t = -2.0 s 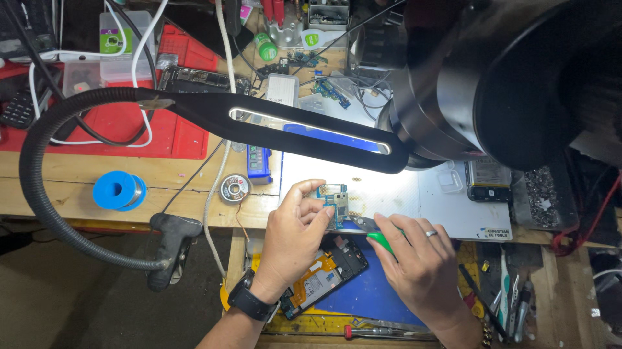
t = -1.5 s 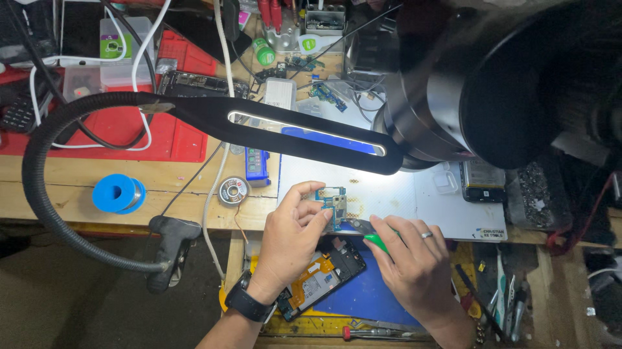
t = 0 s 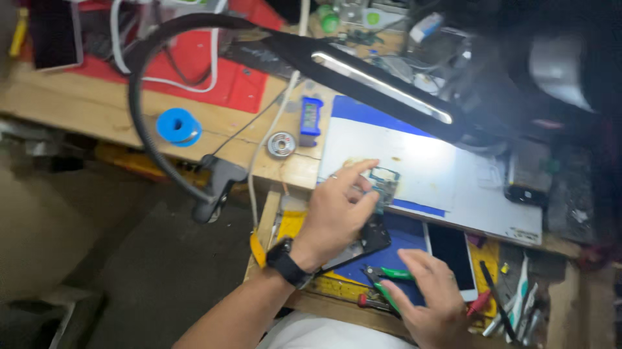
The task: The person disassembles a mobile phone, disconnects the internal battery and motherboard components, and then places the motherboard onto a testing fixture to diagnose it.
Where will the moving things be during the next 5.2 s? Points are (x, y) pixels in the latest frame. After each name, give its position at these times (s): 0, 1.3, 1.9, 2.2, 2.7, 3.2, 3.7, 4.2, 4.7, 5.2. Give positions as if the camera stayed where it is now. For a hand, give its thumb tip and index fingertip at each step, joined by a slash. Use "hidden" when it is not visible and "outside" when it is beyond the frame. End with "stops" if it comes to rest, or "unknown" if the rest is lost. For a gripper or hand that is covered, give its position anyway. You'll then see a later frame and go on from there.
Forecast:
blue phone motherboard: (383, 187) (378, 185) (393, 191) (392, 191) (403, 197) (406, 189) (399, 185) (400, 180) (400, 182) (400, 186)
metal circuit board fixture: hidden hidden hidden (132, 249) (275, 243) (380, 188) (379, 185) (383, 178) (385, 179) (384, 184)
left hand: (374, 197)/(378, 162) (195, 155)/(186, 142) (188, 176)/(180, 171) (169, 254)/(141, 242) (279, 280)/(250, 219) (374, 224)/(354, 160) (354, 211)/(367, 154) (376, 213)/(387, 144) (380, 209)/(392, 154) (379, 211)/(390, 160)
right hand: (384, 283)/(403, 248) (365, 208)/(394, 167) (380, 213)/(412, 171) (378, 214)/(412, 173) (390, 221)/(425, 179) (392, 220)/(424, 170) (399, 212)/(405, 155) (398, 209)/(412, 150) (399, 209)/(414, 151) (391, 214)/(422, 157)

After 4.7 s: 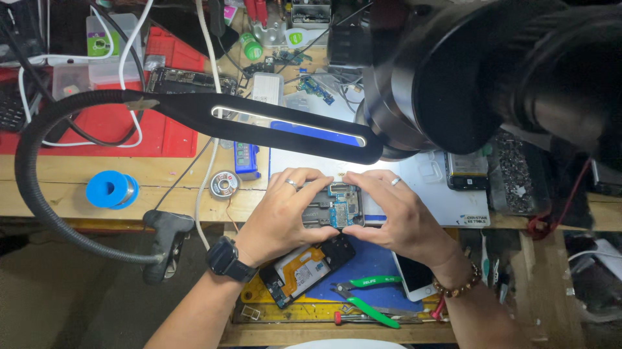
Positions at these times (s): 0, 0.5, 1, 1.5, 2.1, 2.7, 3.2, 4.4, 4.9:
left hand: (331, 235)/(330, 180) (330, 237)/(329, 186) (331, 240)/(325, 189) (330, 239)/(328, 186) (331, 246)/(328, 183) (277, 211)/(272, 191) (275, 196)/(274, 193) (277, 194)/(279, 187) (281, 193)/(280, 186)

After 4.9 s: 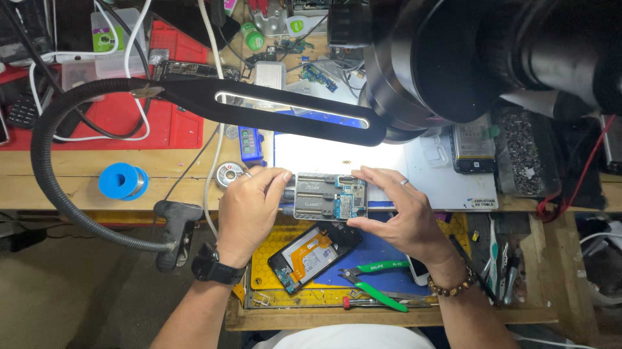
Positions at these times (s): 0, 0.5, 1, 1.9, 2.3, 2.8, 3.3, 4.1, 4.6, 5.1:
blue phone motherboard: (349, 197) (349, 195) (348, 196) (348, 196) (347, 196) (347, 197) (353, 201) (348, 211) (344, 216) (341, 218)
metal circuit board fixture: (328, 197) (327, 195) (326, 196) (326, 195) (325, 196) (324, 197) (330, 200) (325, 208) (321, 213) (319, 214)
left hand: (286, 176)/(286, 171) (285, 190)/(279, 178) (286, 218)/(284, 204) (282, 217)/(280, 204) (277, 214)/(275, 198) (282, 201)/(280, 188) (285, 203)/(284, 199) (282, 206)/(282, 204) (278, 204)/(282, 217) (276, 213)/(279, 213)
right hand: (349, 223)/(360, 170) (348, 222)/(360, 167) (348, 223)/(359, 169) (348, 223)/(358, 170) (346, 222)/(357, 170) (346, 225)/(357, 171) (350, 228)/(360, 173) (344, 237)/(357, 184) (339, 242)/(353, 190) (337, 244)/(349, 191)

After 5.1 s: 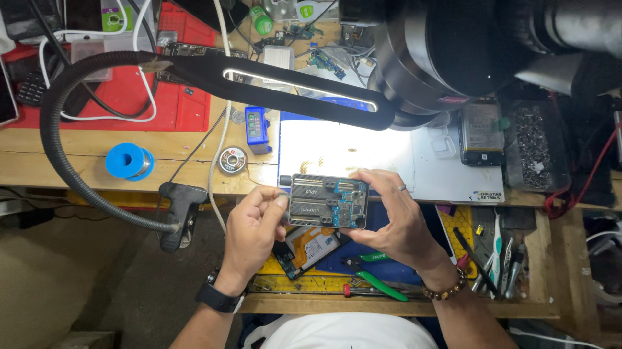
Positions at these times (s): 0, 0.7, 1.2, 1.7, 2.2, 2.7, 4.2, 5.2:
blue phone motherboard: (349, 205) (346, 203) (346, 200) (355, 184) stops
metal circuit board fixture: (327, 201) (323, 201) (324, 200) (332, 184) stops
left hand: (284, 198)/(286, 198) (282, 197)/(287, 202) (282, 197)/(289, 199) (284, 179)/(294, 182) (289, 177)/(295, 179) (289, 176)/(297, 183) (291, 175)/(297, 182) (293, 172)/(297, 187)
right hand: (344, 231)/(358, 177) (342, 231)/(353, 173) (344, 229)/(351, 170) (349, 217)/(361, 155) stops

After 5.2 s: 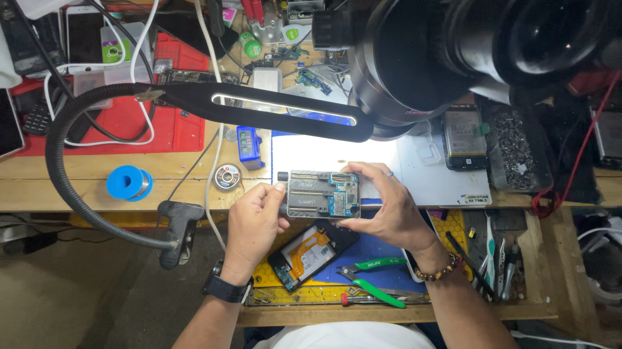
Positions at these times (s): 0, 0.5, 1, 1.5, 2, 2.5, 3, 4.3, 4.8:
blue phone motherboard: (343, 195) (345, 193) (345, 195) (343, 191) (341, 182) stops
metal circuit board fixture: (322, 194) (323, 191) (323, 193) (321, 190) (324, 186) (317, 182) stops
slim silver craft knife: hidden hidden hidden hidden hidden hidden hidden (584, 320) outside
wooden tool drawer with yellow mat: (384, 265) (384, 265) (384, 265) (384, 265) (384, 265) (375, 262) (377, 264) (374, 304) (372, 319)
left hand: (281, 185)/(287, 200) (280, 188)/(288, 189) (281, 187)/(289, 196) (281, 181)/(284, 198) (295, 198)/(275, 186) (319, 299)/(327, 286) (353, 324)/(355, 300) outside outside
right hand: (339, 225)/(349, 166) (341, 222)/(351, 165) (340, 224)/(350, 167) (341, 221)/(353, 163) (362, 221)/(384, 159) (545, 283)/(546, 276) (497, 281)/(489, 270) (584, 317)/(571, 306) outside

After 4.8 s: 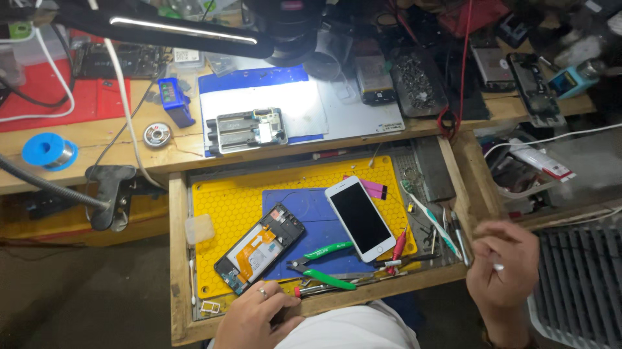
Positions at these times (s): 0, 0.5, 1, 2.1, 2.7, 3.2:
slim silver craft knife: (498, 266) (495, 266) (454, 228) (368, 199) (576, 159) (553, 140)
wooden tool drawer with yellow mat: (319, 233) (316, 227) (319, 215) stops
white smartphone: (360, 218) (360, 218) (360, 218) (358, 197) (352, 184) (352, 184)
white and red packet: (541, 161) (541, 161) (541, 161) (541, 161) (541, 149) (524, 149)
left hand: (301, 318)/(292, 303) (247, 319)/(241, 304) (246, 318)/(244, 297) (249, 324)/(244, 302) (248, 303)/(245, 284) unknown
right hand: (481, 234)/(479, 228) (477, 260)/(489, 251) (444, 231)/(448, 225) (347, 219)/(373, 188) (550, 162)/(559, 161) (539, 157)/(559, 152)

